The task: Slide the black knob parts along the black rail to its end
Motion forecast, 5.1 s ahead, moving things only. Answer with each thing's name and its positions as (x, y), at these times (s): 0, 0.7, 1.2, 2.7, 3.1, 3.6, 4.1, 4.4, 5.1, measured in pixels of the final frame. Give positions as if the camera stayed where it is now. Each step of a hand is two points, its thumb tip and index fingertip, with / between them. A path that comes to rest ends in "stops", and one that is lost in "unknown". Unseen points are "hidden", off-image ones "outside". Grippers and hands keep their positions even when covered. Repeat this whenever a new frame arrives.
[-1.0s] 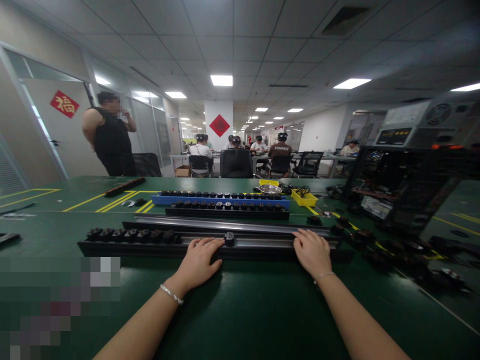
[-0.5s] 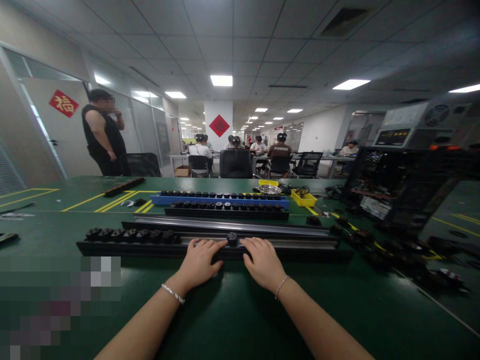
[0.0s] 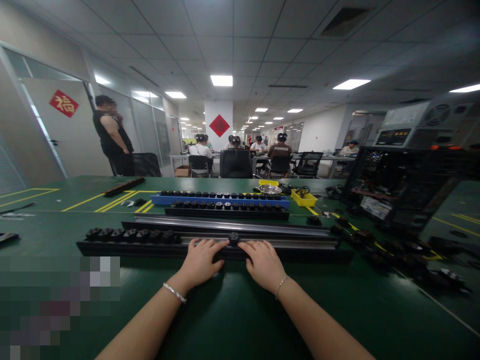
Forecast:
black knob part: (234, 238) (235, 238) (237, 238) (245, 238) (248, 238) (251, 238) (254, 238) (257, 238) (266, 238)
right hand: (248, 259)/(238, 245) (250, 259)/(239, 245) (252, 259)/(241, 245) (259, 254)/(249, 245) (260, 255)/(251, 246) (262, 252)/(254, 247) (263, 250)/(257, 247) (265, 248)/(260, 248) (268, 243)/(269, 250)

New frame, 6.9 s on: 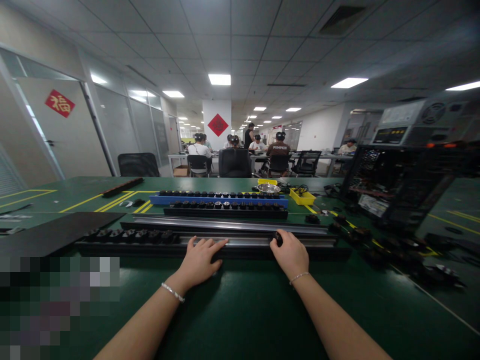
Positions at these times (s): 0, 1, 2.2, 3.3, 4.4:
black knob part: (278, 238) (294, 236) (315, 236) (322, 237) (329, 238)
right hand: (276, 238)/(276, 233) (293, 238)/(293, 232) (313, 238)/(314, 233) (319, 239)/(321, 235) (324, 238)/(330, 235)

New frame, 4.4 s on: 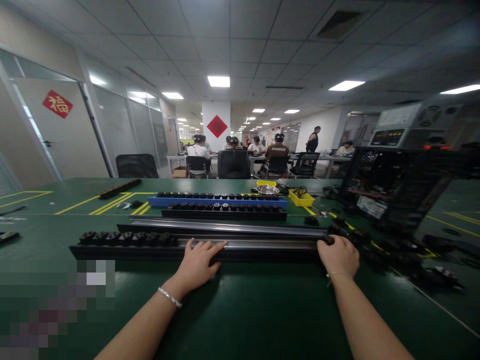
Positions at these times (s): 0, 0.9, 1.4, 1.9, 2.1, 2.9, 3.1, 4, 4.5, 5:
black knob part: (329, 240) (339, 240) (349, 240) (363, 247) (369, 250) hidden hidden hidden hidden hidden
black knob part: (167, 239) (167, 239) (167, 239) (167, 239) (167, 239) (167, 239) (167, 239) (170, 236) (174, 236) (177, 238)
left hand: (217, 263)/(226, 241) (217, 262)/(226, 242) (217, 262)/(226, 241) (217, 262)/(226, 242) (217, 262)/(226, 242) (194, 241)/(189, 231) (194, 241)/(193, 234) (181, 239)/(177, 233) (186, 239)/(184, 232) (189, 241)/(187, 233)
right hand: (323, 240)/(329, 237) (333, 241)/(338, 238) (341, 241)/(348, 238) unknown

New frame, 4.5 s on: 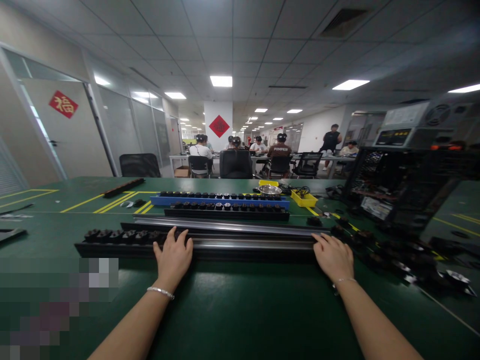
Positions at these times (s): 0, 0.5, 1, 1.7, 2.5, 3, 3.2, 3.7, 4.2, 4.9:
black knob part: (177, 235) (180, 237) (180, 237) (186, 237) (191, 237) (193, 236) (197, 236) (198, 237) (204, 236) (210, 238)
left hand: (188, 239)/(186, 231) (191, 241)/(189, 232) (191, 241)/(190, 233) (194, 241)/(196, 233) (199, 242)/(201, 233) (200, 242)/(202, 233) (204, 243)/(205, 233) (206, 244)/(208, 234) (211, 246)/(213, 235) (216, 250)/(219, 238)

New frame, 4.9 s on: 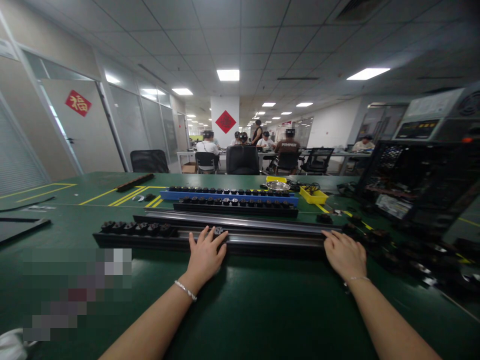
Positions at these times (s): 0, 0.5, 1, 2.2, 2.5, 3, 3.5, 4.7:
black knob part: (219, 232) (219, 232) (220, 232) (226, 233) (231, 233) (238, 234) (243, 234) (266, 236)
left hand: (224, 244)/(227, 232) (223, 244)/(227, 232) (223, 245)/(227, 233) (220, 246)/(219, 231) (223, 248)/(226, 238) (228, 252)/(233, 241) (229, 258)/(238, 240) (226, 253)/(232, 237)
right hand: (329, 239)/(323, 232) (329, 239)/(323, 232) (329, 239)/(322, 232) (330, 240)/(323, 233) (330, 240)/(324, 233) (286, 240)/(282, 231) (241, 237)/(244, 230) (263, 236)/(265, 234)

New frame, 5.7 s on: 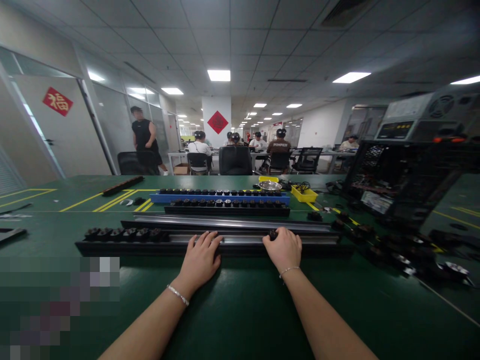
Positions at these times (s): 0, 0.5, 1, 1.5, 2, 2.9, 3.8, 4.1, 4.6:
black knob part: (273, 235) (280, 235) (292, 235) (305, 235) (319, 235) (334, 236) (347, 236) (354, 237) (363, 239)
right hand: (270, 236)/(274, 236) (276, 237)/(280, 238) (288, 236)/(291, 235) (299, 236)/(304, 234) (312, 235)/(318, 234) (326, 235)/(333, 234) (337, 236)/(344, 235) (342, 236)/(350, 235) (349, 236)/(357, 237)

